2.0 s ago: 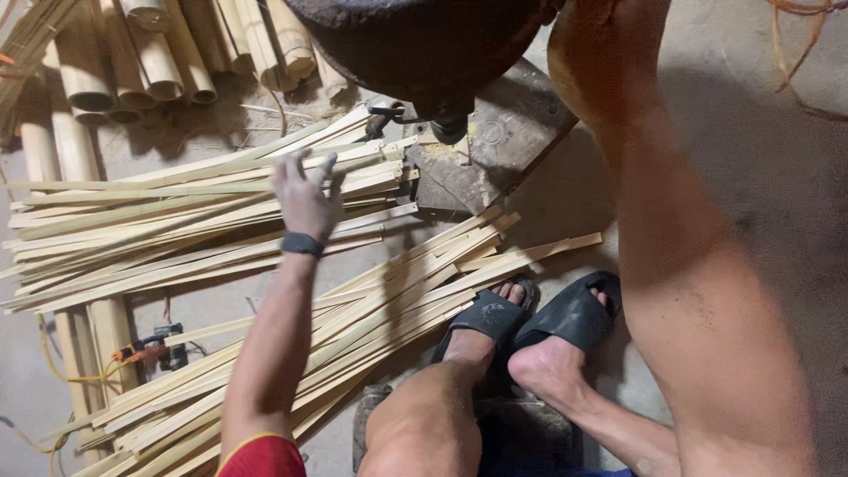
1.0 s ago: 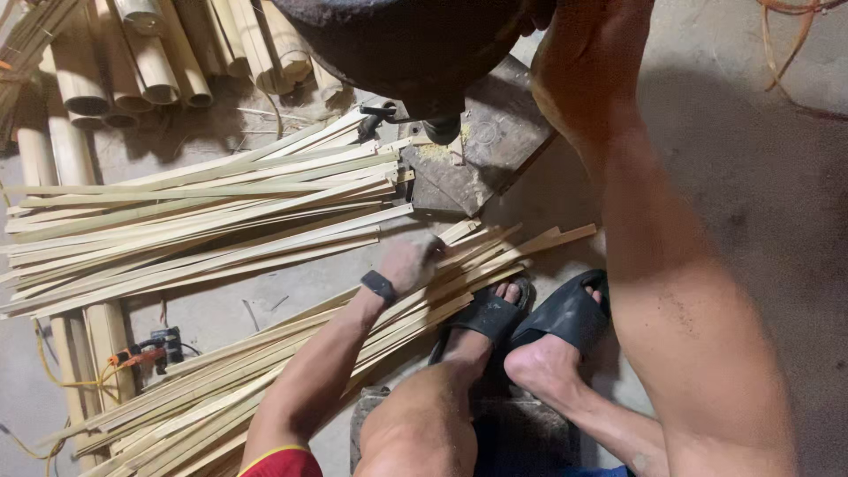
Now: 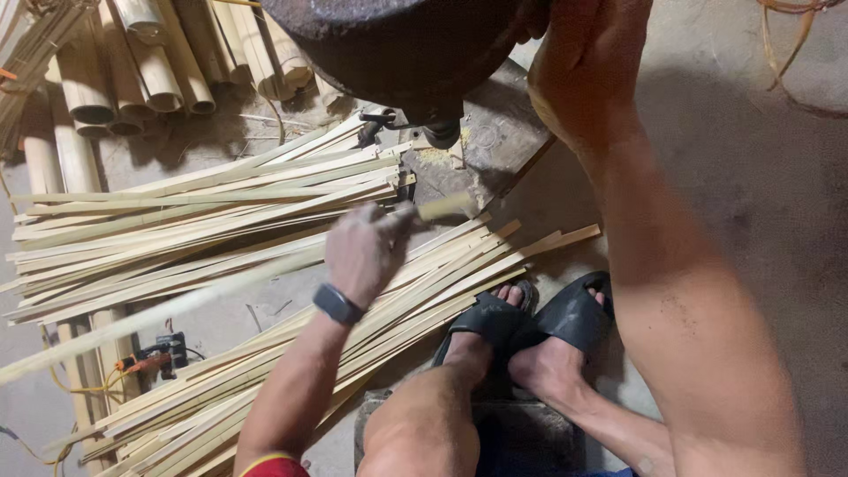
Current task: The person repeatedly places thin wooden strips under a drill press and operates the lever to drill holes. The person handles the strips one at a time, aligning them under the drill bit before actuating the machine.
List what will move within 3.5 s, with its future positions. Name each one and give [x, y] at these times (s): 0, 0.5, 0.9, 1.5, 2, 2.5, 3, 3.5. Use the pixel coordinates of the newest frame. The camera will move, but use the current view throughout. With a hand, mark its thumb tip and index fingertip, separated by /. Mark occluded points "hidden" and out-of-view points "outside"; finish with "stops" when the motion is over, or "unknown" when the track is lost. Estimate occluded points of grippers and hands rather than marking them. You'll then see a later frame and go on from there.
drill press lever with black knob: hidden hidden [602, 5] [585, 66] [583, 84] hidden hidden hidden
thin bamboo strip: [232, 284] [238, 216] [237, 208] [234, 207] [235, 208] [202, 212] stops
thin bamboo strip: hidden hidden hidden hidden hidden hidden [276, 329] [233, 234]
left hand: [407, 227]/[403, 217] [401, 175]/[397, 164] [406, 172]/[402, 165] [407, 171]/[402, 163] [406, 171]/[401, 163] [356, 180]/[351, 173] [426, 239]/[428, 231] [390, 200]/[392, 189]
right hand: outside/[534, 13] outside/[534, 19] [589, 31]/[565, 23] [588, 77]/[553, 66] [590, 103]/[556, 71] outside outside outside

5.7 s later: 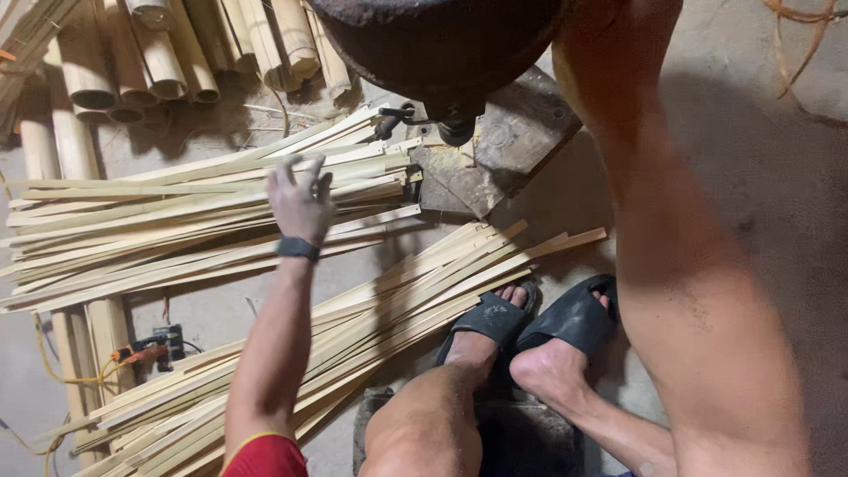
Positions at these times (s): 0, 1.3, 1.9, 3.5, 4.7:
thin bamboo strip: hidden [241, 210] [247, 200] [206, 210] hidden
left hand: [338, 184]/[337, 174] [391, 177]/[391, 167] [400, 167]/[400, 159] [351, 188]/[351, 177] [412, 242]/[425, 225]

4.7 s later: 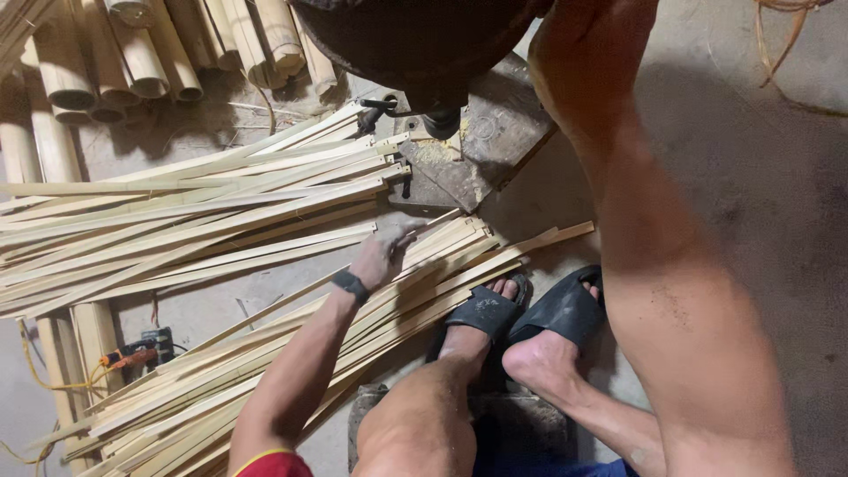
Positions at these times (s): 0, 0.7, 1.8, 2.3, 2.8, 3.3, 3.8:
drill press lever with black knob: hidden hidden [600, 75] [583, 5] hidden hidden hidden
thin bamboo strip: [278, 306] [227, 196] [234, 195] [236, 196] [196, 194] [196, 194] hidden
thin bamboo strip: hidden hidden hidden hidden hidden [292, 319] [233, 243]
left hand: [406, 240]/[419, 223] [406, 163]/[405, 155] [416, 163]/[412, 154] [413, 165]/[410, 156] [414, 244]/[414, 234] [401, 252]/[408, 241] [398, 187]/[394, 175]
right hand: outside outside [612, 92]/[578, 55] [578, 47]/[581, 11] unknown

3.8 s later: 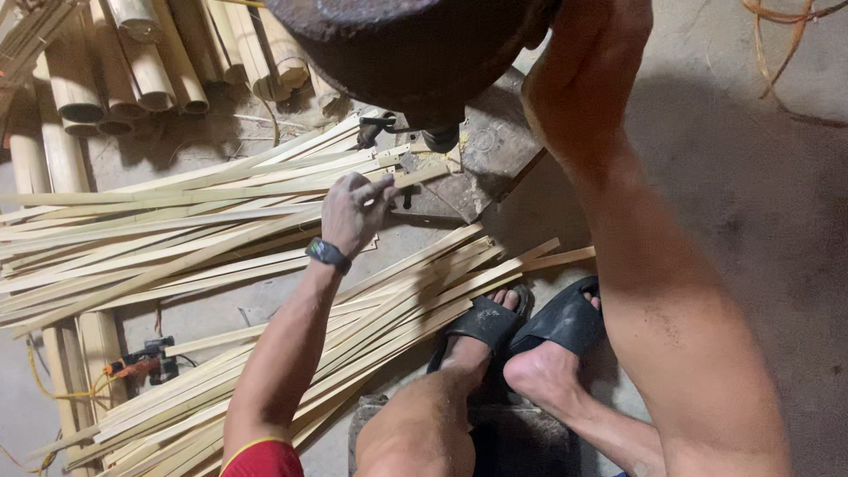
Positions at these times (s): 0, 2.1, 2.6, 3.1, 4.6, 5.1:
thin bamboo strip: hidden hidden [292, 317] [231, 232] [236, 212] [221, 211]
left hand: [395, 193]/[392, 180] [376, 205]/[377, 203] [416, 248]/[429, 233] [399, 185]/[395, 174] [405, 167]/[399, 160] [383, 169]/[380, 160]

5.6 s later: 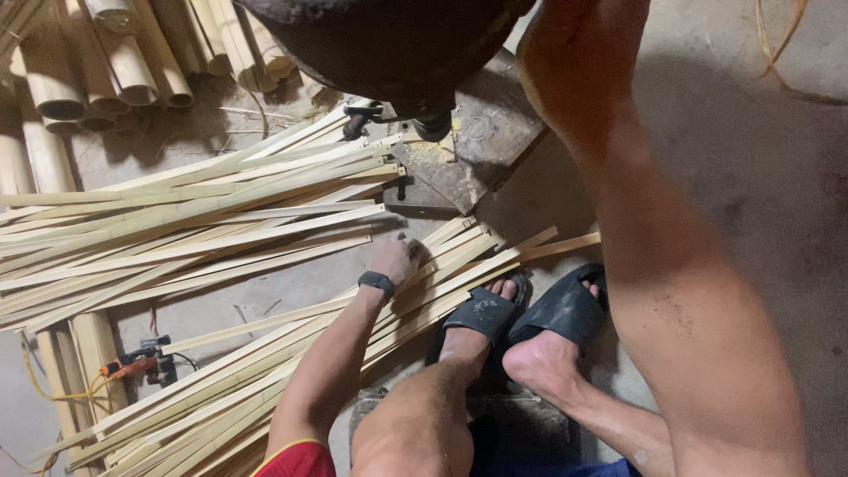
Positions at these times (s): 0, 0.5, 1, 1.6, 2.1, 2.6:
drill press lever with black knob: hidden hidden hidden hidden [610, 1] [588, 66]
thin bamboo strip: hidden [292, 323] [285, 298] [232, 221] [240, 207] [234, 210]
left hand: [423, 252]/[422, 248] [422, 254]/[421, 250] [392, 251]/[408, 232] [390, 177]/[392, 164] [398, 169]/[399, 158] [403, 166]/[400, 160]

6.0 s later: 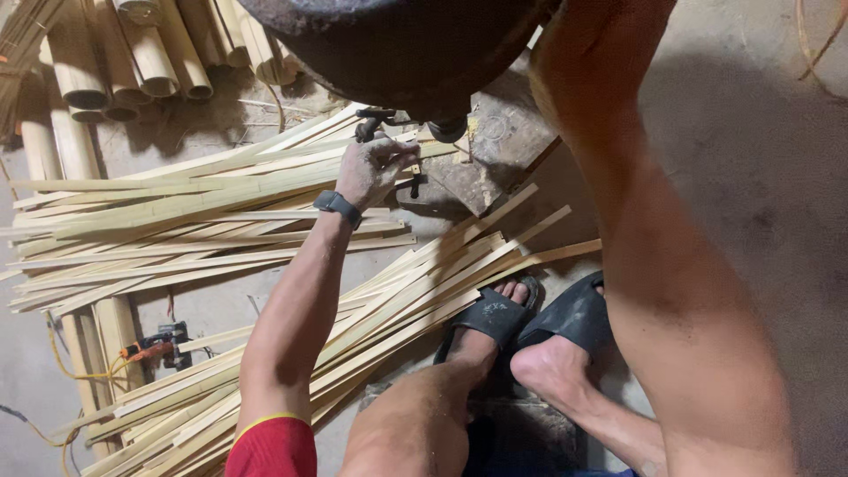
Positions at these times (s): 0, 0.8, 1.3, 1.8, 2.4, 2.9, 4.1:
drill press lever with black knob: hidden [607, 61] [614, 28] hidden hidden hidden [603, 64]
thin bamboo strip: [245, 192] [241, 190] [244, 193] [211, 200] [211, 200] [211, 200] hidden
thin bamboo strip: hidden hidden hidden [288, 336] [330, 324] [246, 211] [249, 198]
left hand: [411, 157]/[413, 147] [415, 157]/[416, 147] [414, 157]/[416, 149] [406, 203]/[405, 196] [453, 253]/[458, 242] [376, 174]/[374, 165] [412, 147]/[409, 147]
right hand: outside [618, 95]/[583, 48] [605, 41]/[601, 11] unknown

